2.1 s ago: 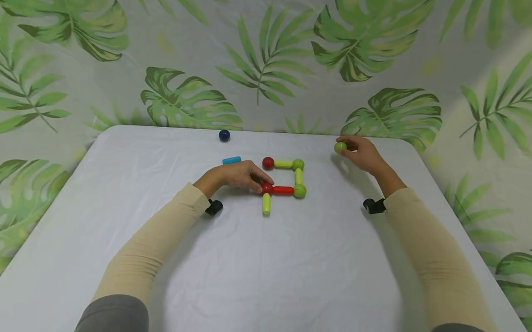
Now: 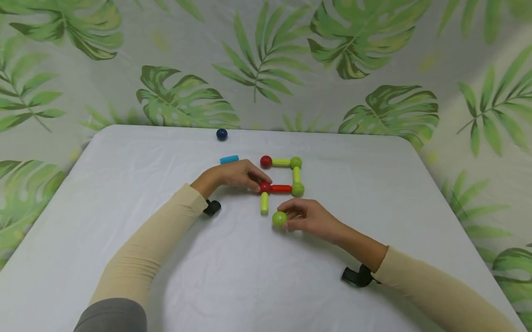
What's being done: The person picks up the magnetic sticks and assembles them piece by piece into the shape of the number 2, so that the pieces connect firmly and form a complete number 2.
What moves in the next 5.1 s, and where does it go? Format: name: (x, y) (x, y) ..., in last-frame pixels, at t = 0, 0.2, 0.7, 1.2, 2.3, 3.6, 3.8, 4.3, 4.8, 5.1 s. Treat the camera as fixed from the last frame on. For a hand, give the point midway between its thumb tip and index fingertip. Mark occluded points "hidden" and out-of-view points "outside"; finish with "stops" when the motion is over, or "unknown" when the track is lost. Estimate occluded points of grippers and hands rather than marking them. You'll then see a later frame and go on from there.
green magnetic ball: (280, 219) (276, 221) (271, 220) (266, 218) (262, 220) stops
left hand: (269, 186) (269, 186) (268, 186) (268, 186) (268, 186) (268, 186) (269, 186) (234, 156) stops
right hand: (284, 217) (279, 219) (276, 218) (272, 217) (285, 210) (298, 190) stops

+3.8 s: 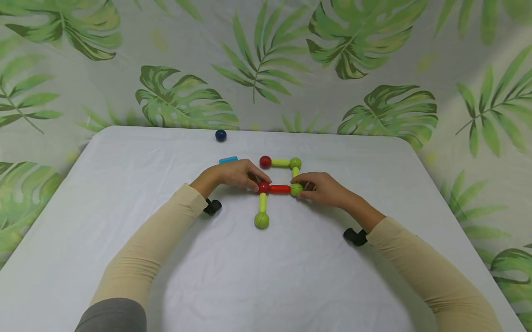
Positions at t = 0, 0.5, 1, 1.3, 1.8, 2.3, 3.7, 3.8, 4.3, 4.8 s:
light blue magnetic stick: (228, 160) (228, 160) (228, 160) (229, 161) (229, 161) (229, 165) (279, 207) (280, 208) (285, 213) (286, 216)
left hand: (268, 186) (233, 156) (229, 156) (233, 155) (235, 161) (235, 165) (285, 205) (288, 206) (292, 211) (292, 213)

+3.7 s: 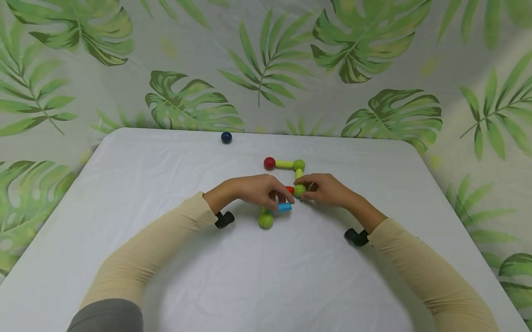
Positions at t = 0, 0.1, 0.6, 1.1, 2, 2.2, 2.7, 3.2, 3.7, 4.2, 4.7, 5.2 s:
light blue magnetic stick: (282, 207) (283, 208) (288, 214) (288, 217) (284, 220) stops
left hand: (288, 206) (291, 207) (295, 212) (295, 214) (293, 220) (293, 219) (293, 219) (292, 219) (278, 208) (267, 213) unknown

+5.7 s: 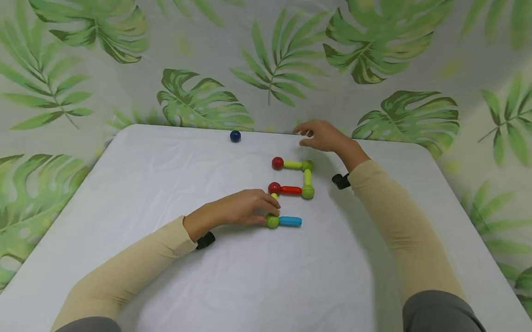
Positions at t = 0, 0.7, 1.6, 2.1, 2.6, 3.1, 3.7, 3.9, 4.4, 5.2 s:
dark blue magnetic ball: (235, 136) (235, 136) (237, 137) (245, 141) (249, 139) (261, 130) (307, 139) (321, 151) (348, 189) (352, 213)
right hand: (300, 140) (260, 136) (243, 138) (247, 144) (250, 143) (261, 134) (305, 145) (318, 158) (348, 193) (350, 214)

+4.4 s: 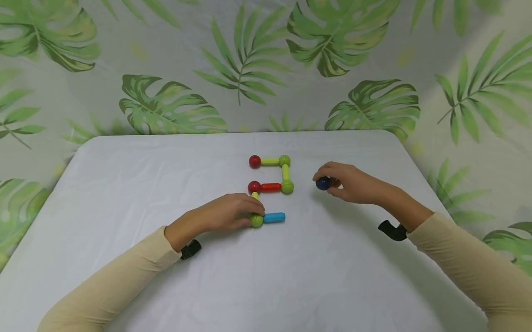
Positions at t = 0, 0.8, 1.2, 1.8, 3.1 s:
dark blue magnetic ball: (322, 183) (328, 205) (322, 210) (306, 214) (292, 217)
right hand: (324, 185) (327, 206) (322, 211) (307, 214) (295, 216)

